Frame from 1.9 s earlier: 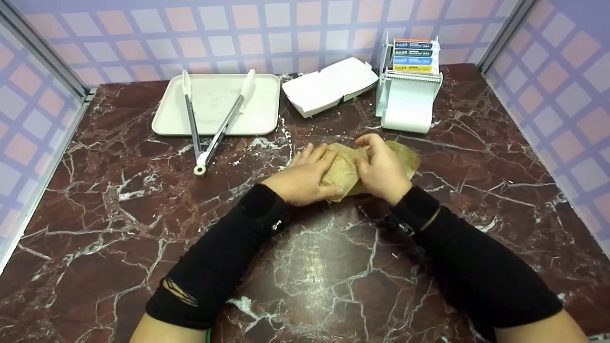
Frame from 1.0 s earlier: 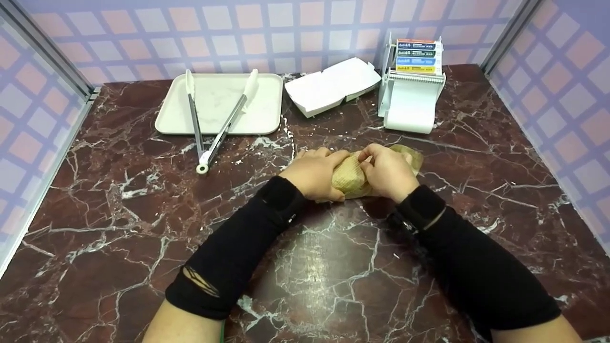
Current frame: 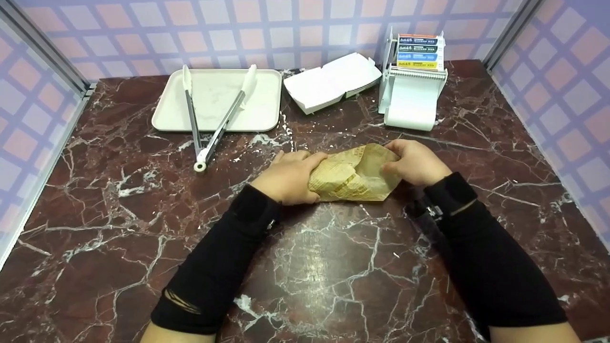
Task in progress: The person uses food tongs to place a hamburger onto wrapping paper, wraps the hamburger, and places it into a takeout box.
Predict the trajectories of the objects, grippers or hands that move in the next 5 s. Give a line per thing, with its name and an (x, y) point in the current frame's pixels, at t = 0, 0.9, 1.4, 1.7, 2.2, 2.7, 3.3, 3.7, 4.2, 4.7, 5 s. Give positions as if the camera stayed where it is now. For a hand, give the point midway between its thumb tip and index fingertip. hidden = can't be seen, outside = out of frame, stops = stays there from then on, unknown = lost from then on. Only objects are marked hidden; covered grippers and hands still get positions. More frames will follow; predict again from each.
right hand: (378, 156) (378, 158) (377, 160) (378, 160) (374, 157) (377, 135) (367, 141) (364, 143) (350, 152) (353, 175) (354, 170)

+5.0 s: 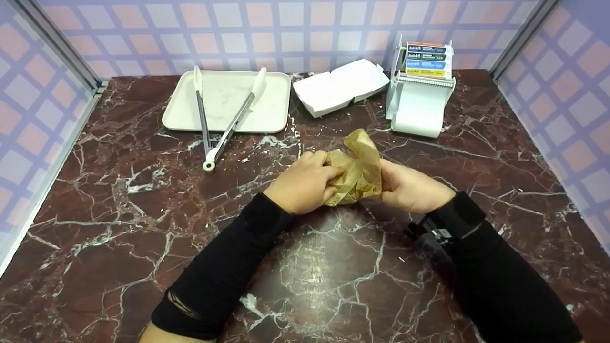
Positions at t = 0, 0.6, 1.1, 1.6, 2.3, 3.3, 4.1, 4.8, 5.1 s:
hamburger wrapped in brown paper: (352, 175) (337, 173) (322, 177) (322, 179) (324, 183) (335, 186) (321, 177) (324, 170) (330, 168)
left hand: (337, 177) (336, 177) (319, 158) (312, 161) (310, 166) (338, 190) (339, 202) (337, 194) (338, 193)
right hand: (362, 174) (345, 167) (333, 174) (330, 177) (326, 175) (323, 181) (326, 177) (329, 170) (353, 139)

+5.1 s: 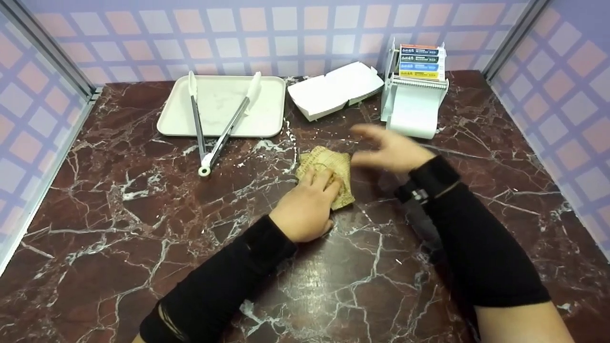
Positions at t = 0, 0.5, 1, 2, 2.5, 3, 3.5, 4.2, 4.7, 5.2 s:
right hand: (348, 142) (429, 106) (433, 103) (422, 112) (422, 114) (422, 117) (423, 121) (421, 124) (433, 89) (414, 81)

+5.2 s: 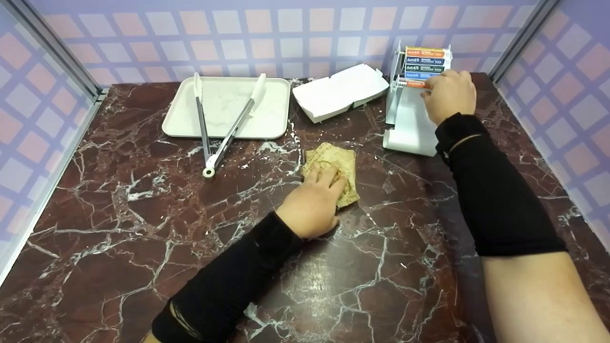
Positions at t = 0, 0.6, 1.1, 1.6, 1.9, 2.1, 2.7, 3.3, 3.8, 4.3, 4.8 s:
orange sticker label: (419, 84) (418, 85) (422, 83) (431, 77) (430, 70) (402, 86) (323, 132) (301, 135) (301, 146) (301, 160) (295, 171)
left hand: (339, 193) (340, 192) (340, 193) (340, 193) (339, 193) (340, 193) (339, 195) (338, 197) (335, 200) (329, 209) (332, 207)
right hand: (419, 86) (420, 83) (424, 81) (428, 75) (430, 71) unknown

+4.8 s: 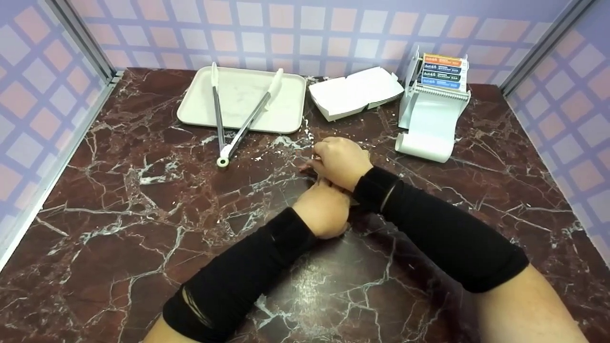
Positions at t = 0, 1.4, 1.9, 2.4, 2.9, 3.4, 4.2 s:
orange sticker label: (308, 167) (315, 165) (323, 161) (326, 161) (328, 158) (330, 151) (332, 157)
left hand: (343, 204) (346, 188) (315, 150) (318, 158) (325, 154) (334, 153) (319, 150)
right hand: (312, 156) (335, 178) (334, 176) (335, 178) (335, 173) (336, 166) (341, 164)

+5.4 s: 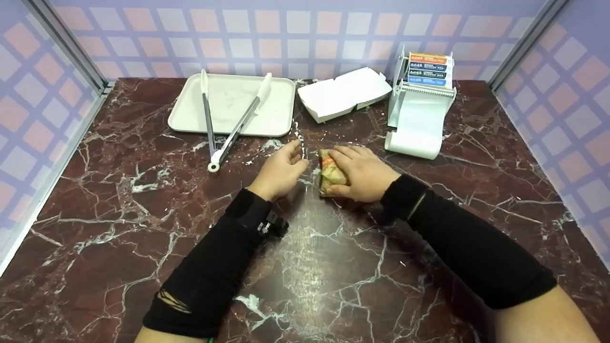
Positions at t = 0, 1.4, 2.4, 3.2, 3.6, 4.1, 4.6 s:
hamburger wrapped in brown paper: (333, 173) (369, 177) (369, 177) (371, 176) (381, 175) stops
white clamshell takeout box: (344, 93) (343, 95) (336, 115) (328, 139) (327, 138) (329, 146) (328, 147)
orange sticker label: (328, 163) (364, 167) (365, 167) (366, 165) (372, 160) stops
left hand: (300, 145) (314, 119) (327, 146) (316, 159) (301, 173) (298, 182) (302, 169)
right hand: (325, 166) (363, 170) (365, 169) (366, 168) (378, 152) (381, 168) (381, 173)

